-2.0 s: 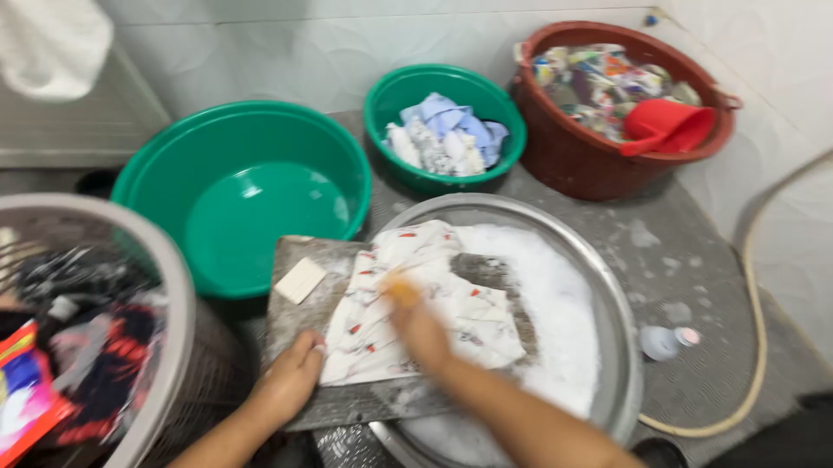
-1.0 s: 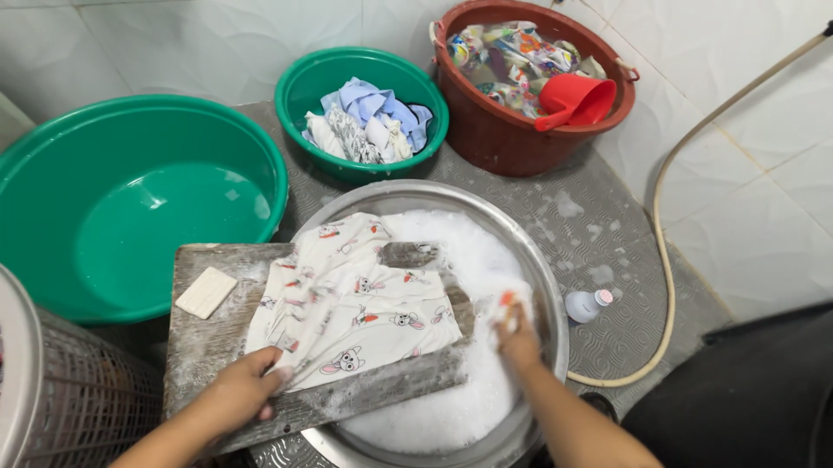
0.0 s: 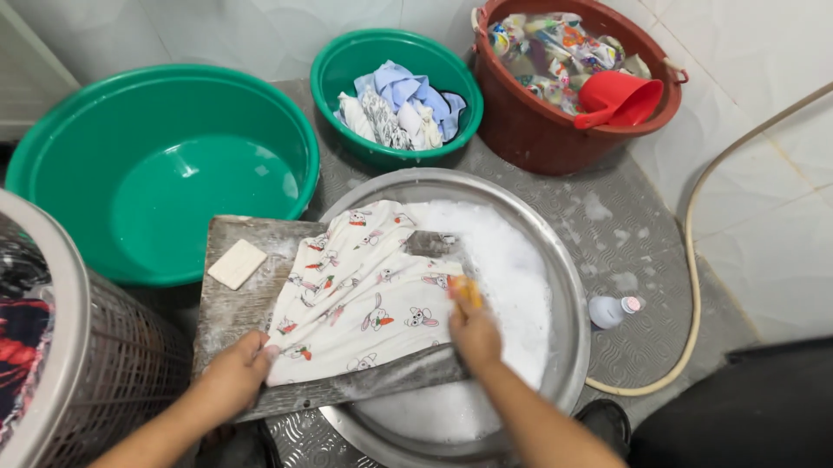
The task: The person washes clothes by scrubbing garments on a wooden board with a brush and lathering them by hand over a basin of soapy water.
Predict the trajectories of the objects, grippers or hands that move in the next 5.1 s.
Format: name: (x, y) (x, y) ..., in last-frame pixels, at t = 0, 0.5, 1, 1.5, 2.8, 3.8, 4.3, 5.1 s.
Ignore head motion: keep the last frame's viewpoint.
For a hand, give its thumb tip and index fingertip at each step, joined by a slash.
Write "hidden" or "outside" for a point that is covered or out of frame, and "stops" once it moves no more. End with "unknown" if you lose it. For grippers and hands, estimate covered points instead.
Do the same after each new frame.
orange scrub brush: (465, 292) (451, 296) (398, 300) (378, 297) (321, 345) (367, 280) (411, 288) (352, 356)
left hand: (278, 350)/(273, 357) (282, 354)/(280, 360) (285, 354)/(283, 360) (281, 360)/(281, 367) (285, 346)/(288, 346) (278, 330)/(273, 347) (278, 336)/(271, 343) (281, 338)/(281, 345)
right hand: (451, 306)/(449, 294) (435, 317)/(435, 294) (386, 314)/(389, 305) (380, 326)/(379, 318) (360, 344)/(349, 317) (368, 303)/(359, 286) (414, 305)/(407, 283) (370, 369)/(358, 348)

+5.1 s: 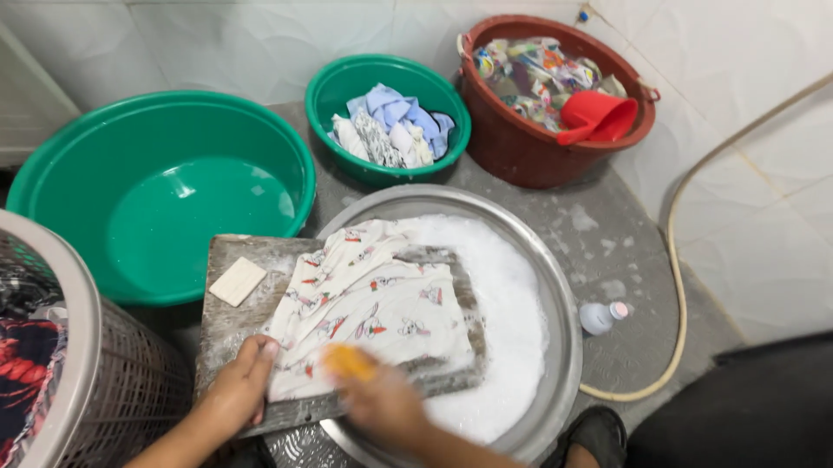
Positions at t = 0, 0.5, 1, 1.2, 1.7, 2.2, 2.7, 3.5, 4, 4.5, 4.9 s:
white rabbit-print shorts: (368, 308) (361, 303) (368, 305) (361, 290) (371, 300) (364, 302) (356, 309) (358, 325) (352, 367) (362, 356) (338, 339)
orange scrub brush: (348, 363) (385, 351) (508, 317) (365, 322) (324, 329) (294, 343) (418, 272) (435, 304) (462, 394) (405, 245) (473, 233)
left hand: (277, 346)/(277, 353) (273, 339)/(276, 350) (286, 362)/(293, 368) (283, 364)/(285, 373) (286, 361)/(280, 374) (271, 367)/(255, 358) (274, 366)/(264, 370) (288, 349)/(287, 365) (273, 421)/(271, 426) (311, 340)/(337, 347) (280, 365)/(293, 320)
right hand: (365, 375)/(353, 355) (388, 372)/(375, 364) (492, 331)/(507, 311) (369, 369)/(365, 329) (326, 347)/(317, 322) (316, 371)/(291, 352) (409, 293)/(414, 281) (437, 324)/(448, 307) (485, 420)/(487, 413) (397, 260)/(399, 259) (464, 251)/(459, 240)

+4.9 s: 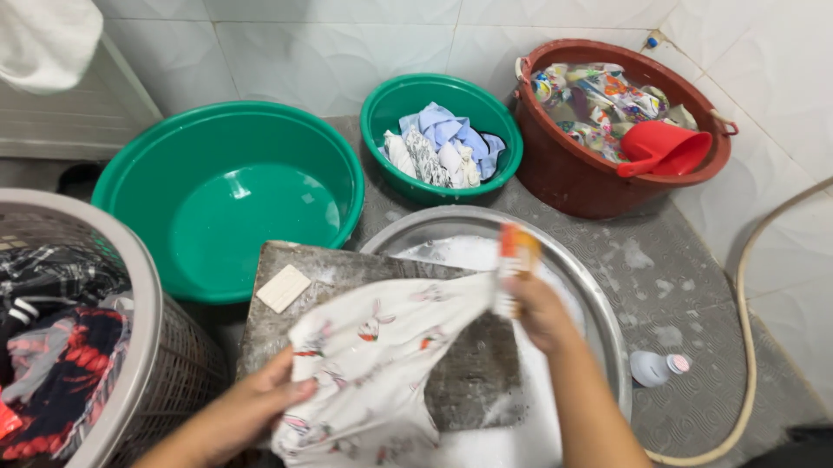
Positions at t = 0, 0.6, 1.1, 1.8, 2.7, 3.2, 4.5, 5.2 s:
white rabbit-print shorts: (371, 361) (379, 369) (390, 346) (379, 370) (381, 362) (376, 365) (379, 353) (390, 352)
orange scrub brush: (515, 264) (564, 325) (361, 381) (488, 334) (458, 311) (415, 316) (441, 291) (550, 312)
left hand: (315, 384)/(329, 338) (327, 374)/(293, 321) (321, 393)/(319, 363) (310, 388)/(309, 364) (312, 382)/(300, 367) (303, 388)/(309, 370) (300, 383)/(302, 363) (305, 390)/(312, 372)
right hand: (505, 282)/(500, 270) (550, 336)/(577, 331) (389, 409)/(375, 371) (475, 348)/(471, 329) (448, 337)/(455, 332) (419, 334)/(422, 336) (442, 307)/(439, 310) (540, 319)/(552, 308)

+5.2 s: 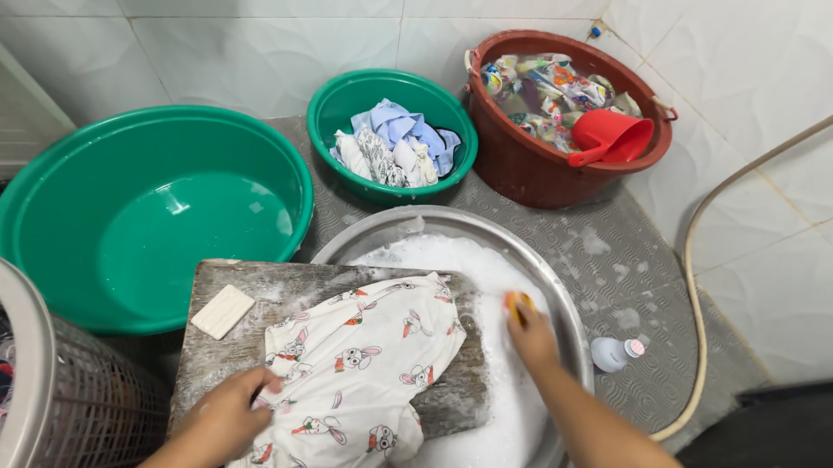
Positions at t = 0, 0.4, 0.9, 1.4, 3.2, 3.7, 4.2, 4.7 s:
white rabbit-print shorts: (354, 368) (342, 382) (340, 378) (340, 365) (349, 349) (354, 369) (445, 466) (453, 439)
orange scrub brush: (518, 308) (421, 347) (395, 334) (333, 380) (322, 368) (510, 339) (554, 425) (554, 425)
left hand: (261, 420)/(269, 399) (265, 358)/(275, 340) (259, 378)/(271, 376) (257, 379)/(270, 375) (253, 377)/(264, 376) (278, 366)/(270, 358) (481, 356)/(494, 353) (440, 335)/(476, 361)
right hand: (509, 316)/(520, 304) (408, 366)/(425, 324) (399, 351)/(389, 328) (351, 399)/(350, 383) (351, 380)/(349, 374) (488, 361)/(496, 323) (463, 459)/(459, 415) outside/(453, 465)

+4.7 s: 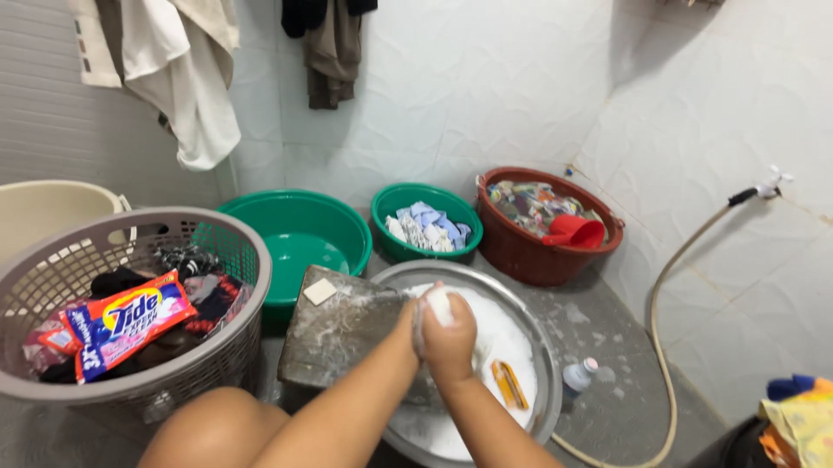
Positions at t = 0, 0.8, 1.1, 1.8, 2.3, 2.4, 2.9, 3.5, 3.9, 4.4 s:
white rabbit-print shorts: (440, 312) (443, 311) (454, 299) (428, 320) (437, 329) (432, 329) (439, 345) (424, 322) (458, 333) (483, 296)
left hand: (439, 280)/(455, 297) (442, 285)/(448, 304) (397, 247)/(444, 255) (396, 271)/(440, 284) (441, 306)/(460, 325) (440, 304)/(456, 322) (422, 282)/(448, 300) (409, 295)/(433, 306) (450, 291)/(467, 312) (503, 278)/(504, 253)
right hand: (431, 301)/(437, 295) (446, 293)/(449, 301) (510, 279)/(496, 288) (440, 315)/(444, 301) (443, 312)/(449, 322) (442, 312)/(449, 324) (456, 314)/(454, 317) (435, 286)/(427, 284) (482, 300)/(477, 297) (466, 333)/(460, 334)

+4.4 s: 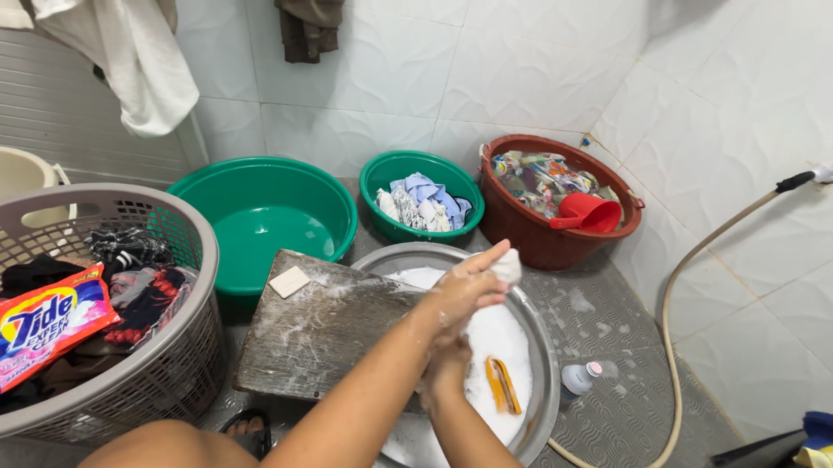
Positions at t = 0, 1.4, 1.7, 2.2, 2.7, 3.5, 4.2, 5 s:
white rabbit-print shorts: (475, 296) (438, 344) (422, 352) (458, 352) (474, 374) (451, 417) (472, 401) (464, 360)
left hand: (500, 283)/(504, 247) (449, 322)/(451, 326) (456, 287)/(460, 286) (453, 273)/(472, 308) (477, 349)/(458, 363) (404, 445)/(395, 441) (449, 366)/(447, 364) (489, 321)/(461, 281)
right hand: (455, 334)/(448, 334) (455, 315)/(451, 313) (487, 315)/(477, 321) (471, 268)/(471, 282) (509, 347)/(529, 351) outside/(436, 441) (520, 382)/(516, 360) (479, 293)/(470, 298)

